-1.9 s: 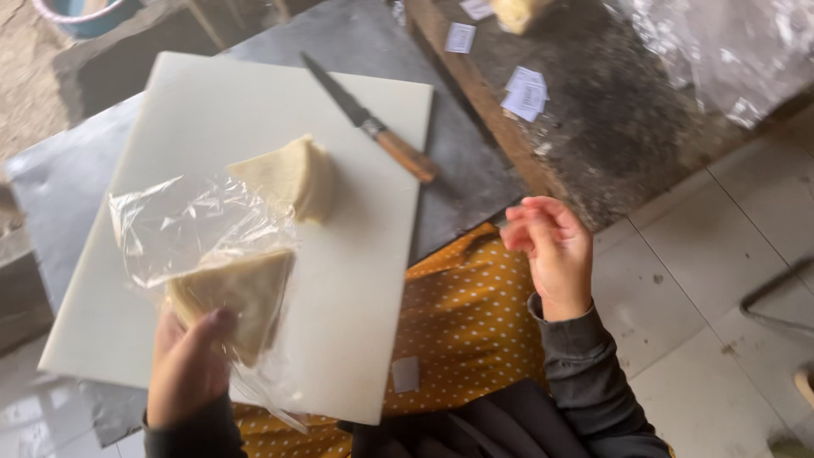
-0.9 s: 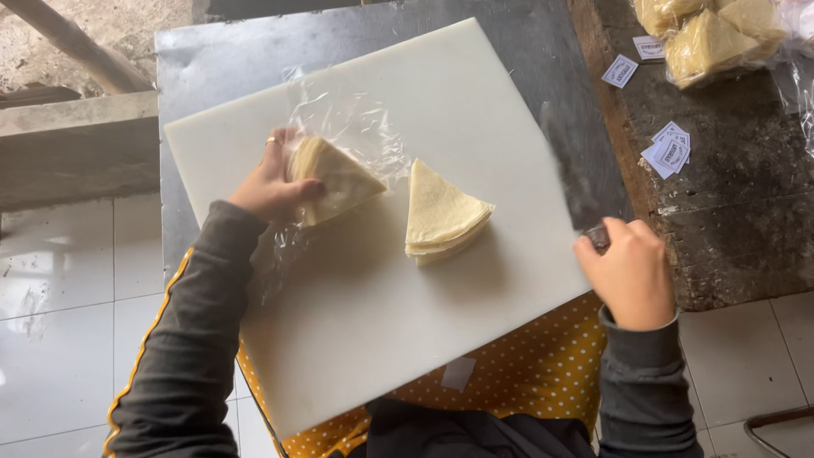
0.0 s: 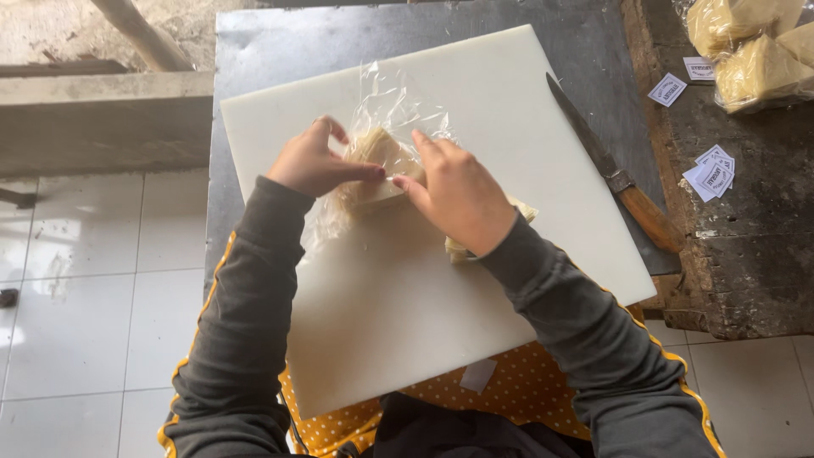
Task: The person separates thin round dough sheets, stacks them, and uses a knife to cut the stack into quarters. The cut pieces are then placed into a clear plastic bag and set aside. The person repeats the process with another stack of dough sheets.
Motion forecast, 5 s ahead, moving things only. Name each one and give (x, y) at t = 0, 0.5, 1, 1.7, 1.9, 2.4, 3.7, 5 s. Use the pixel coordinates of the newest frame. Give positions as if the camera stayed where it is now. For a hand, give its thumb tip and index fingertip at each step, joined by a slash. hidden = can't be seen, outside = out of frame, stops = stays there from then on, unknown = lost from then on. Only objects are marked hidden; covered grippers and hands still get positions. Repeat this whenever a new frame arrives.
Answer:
stack of dough wedges: (376, 165) (369, 191) (188, 116) (295, 129) (284, 131) (283, 139) stops
stack of dough wedges: (490, 229) (490, 229) (490, 229) (490, 229) (475, 216) (485, 216) stops
clear plastic bag: (379, 146) (380, 150) (297, 241) (348, 206) (346, 204) (320, 203) stops
left hand: (379, 176)/(338, 144) (381, 208)/(330, 144) (145, 138)/(134, 53) (305, 134)/(257, 85) (345, 162)/(318, 120) (431, 262)/(449, 191) (515, 328)/(494, 213) (473, 195)/(436, 188)
right hand: (397, 184)/(411, 141) (383, 214)/(390, 164) (426, 258)/(401, 171) (453, 267)/(484, 184) (446, 268)/(488, 194) (451, 265)/(480, 201) (532, 308)/(535, 260) (495, 212)/(520, 184)

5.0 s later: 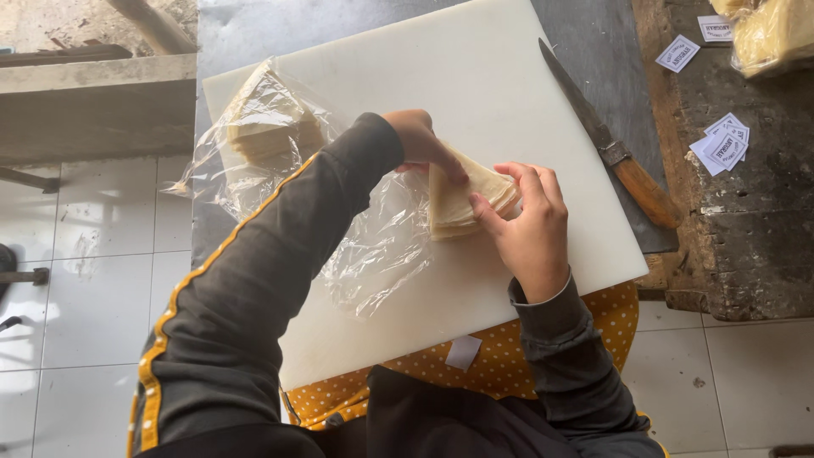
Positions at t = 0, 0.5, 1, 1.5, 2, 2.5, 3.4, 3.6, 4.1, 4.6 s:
stack of dough wedges: (468, 197) (471, 218) (562, 300) (507, 251) (475, 303) (402, 266) (348, 279) (346, 281) (268, 278) (258, 272)
clear plastic bag: (305, 178) (305, 178) (305, 178) (305, 178) (291, 202) (301, 207) (345, 251) (359, 250) (344, 251) (347, 250)
left hand: (456, 179)/(420, 172) (475, 232)/(462, 140) (548, 261)/(501, 150) (477, 226)/(417, 171) (329, 286)/(328, 284) (402, 297)/(401, 252) (464, 363)/(469, 313) (461, 372)/(472, 322) (474, 370)/(478, 332) (483, 377)/(486, 342)
right hand: (474, 196)/(501, 167) (472, 235)/(506, 164) (638, 248)/(515, 183) (596, 241)/(493, 195) (546, 291)/(469, 244) (447, 253)/(421, 223) (388, 250)/(372, 242) (384, 244)/(360, 251) (314, 248)/(292, 254) (297, 246)/(281, 238)

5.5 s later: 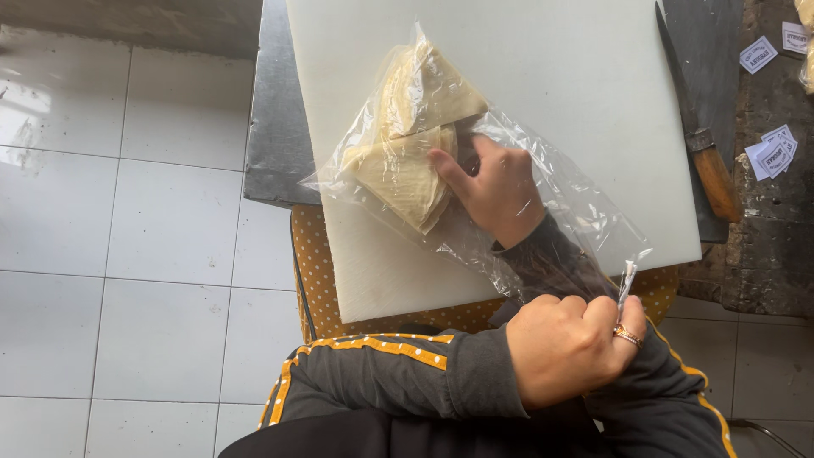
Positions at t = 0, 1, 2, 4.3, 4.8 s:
stack of dough wedges: (424, 93) (424, 93) (496, 99) outside outside
stack of dough wedges: (404, 176) (411, 160) (468, 206) outside outside
clear plastic bag: (477, 178) (490, 150) (517, 180) outside outside
left hand: (609, 330)/(629, 301) (441, 106)/(379, 65) (479, 150)/(478, 116) unknown
right hand: (434, 164)/(467, 161) (451, 236)/(444, 187) (522, 225)/(598, 151) unknown

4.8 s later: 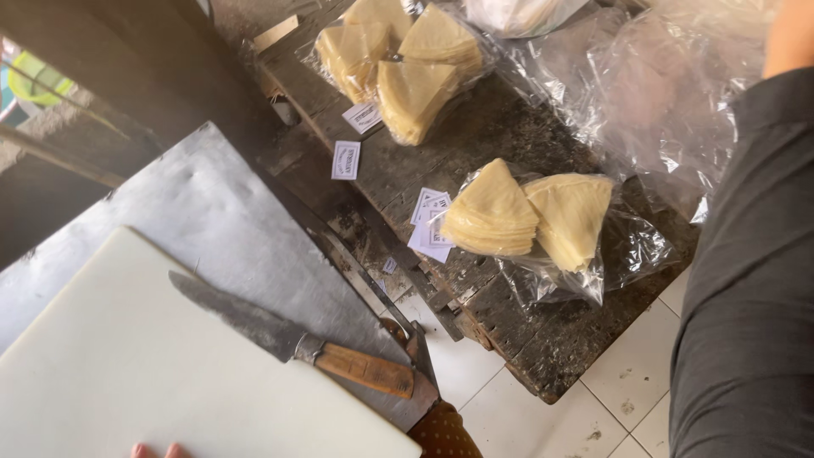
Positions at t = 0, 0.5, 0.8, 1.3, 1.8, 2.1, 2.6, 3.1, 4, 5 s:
knife with wooden handle: (305, 347) (305, 347) (305, 347) (310, 327) stops
stack of round dough sheets: hidden (643, 67) outside outside outside outside outside outside outside outside
clear plastic bag: hidden hidden outside (201, 443) outside outside outside outside outside outside

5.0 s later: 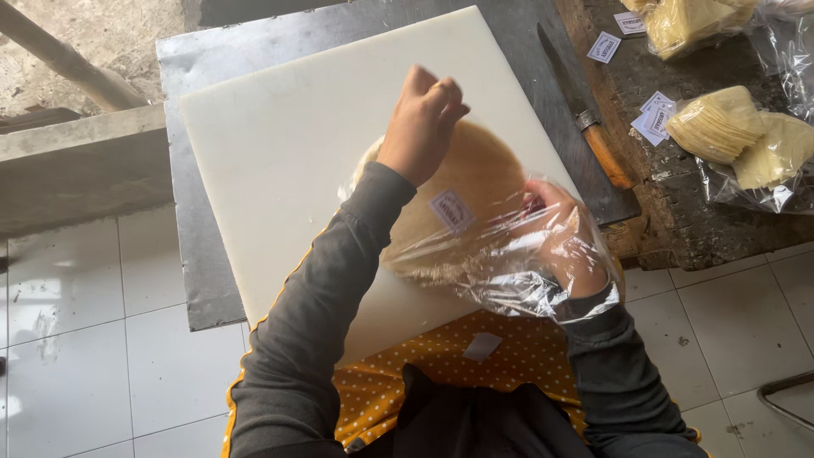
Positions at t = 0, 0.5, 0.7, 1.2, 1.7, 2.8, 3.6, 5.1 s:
stack of round dough sheets: (448, 204) (462, 161) (462, 161) (462, 161) (462, 161) (441, 175) (451, 225) (595, 138)
clear plastic bag: (477, 229) (468, 181) (469, 179) (459, 179) (466, 167) (453, 190) (481, 252) (242, 163)
left hand: (464, 106)/(454, 102) (418, 218)/(395, 208) (500, 279)/(465, 224) (483, 225)/(484, 216) (478, 204)/(477, 195) (537, 296)/(526, 296) (391, 162)/(362, 162) outside/(2, 229)
right hand: (507, 219)/(523, 184) (452, 252)/(446, 245) (456, 300)/(450, 278) (472, 234)/(472, 213) (475, 236)/(481, 210) (420, 199)/(431, 120) (446, 307)/(422, 226) (613, 202)/(625, 174)

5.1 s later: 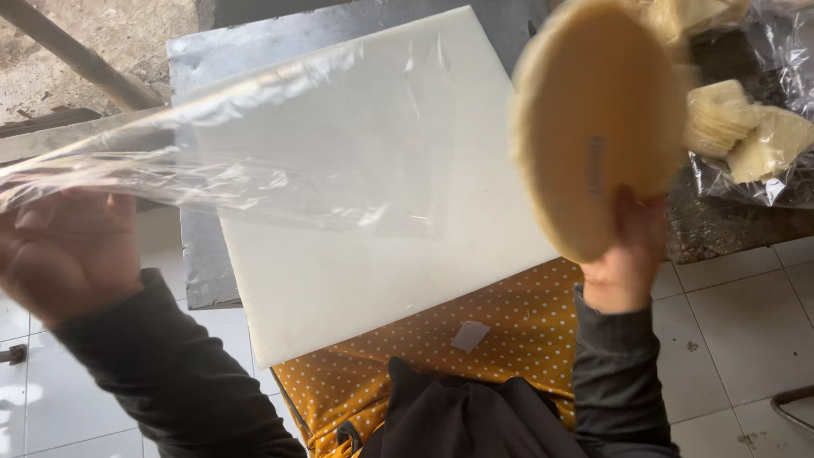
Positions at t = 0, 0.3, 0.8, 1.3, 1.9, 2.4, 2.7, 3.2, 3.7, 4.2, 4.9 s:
stack of round dough sheets: (598, 127) (475, 181) (471, 174) stops
clear plastic bag: (254, 146) (217, 164) (397, 203) (429, 258) (392, 140) (525, 188) (512, 196) (508, 197) (418, 187) (416, 252) (426, 262)
left hand: (4, 197)/(38, 194) (58, 212)/(93, 235) (445, 291)/(393, 265) (358, 264)/(346, 280) (316, 65)/(303, 55) (470, 282)/(490, 254) (497, 307)/(518, 269) (422, 212)/(377, 192) (291, 141)/(247, 92) (395, 155)/(395, 124) (420, 351)/(438, 333)
right hand: (613, 191)/(626, 163) (517, 183)/(557, 141) (501, 242)/(499, 219) (547, 250)/(557, 249) (549, 80)/(570, 80) (605, 244)/(627, 218) (608, 291)/(574, 280) (546, 294)/(545, 289) (494, 326)/(495, 317) (538, 290)/(532, 292) (534, 324)/(536, 287)

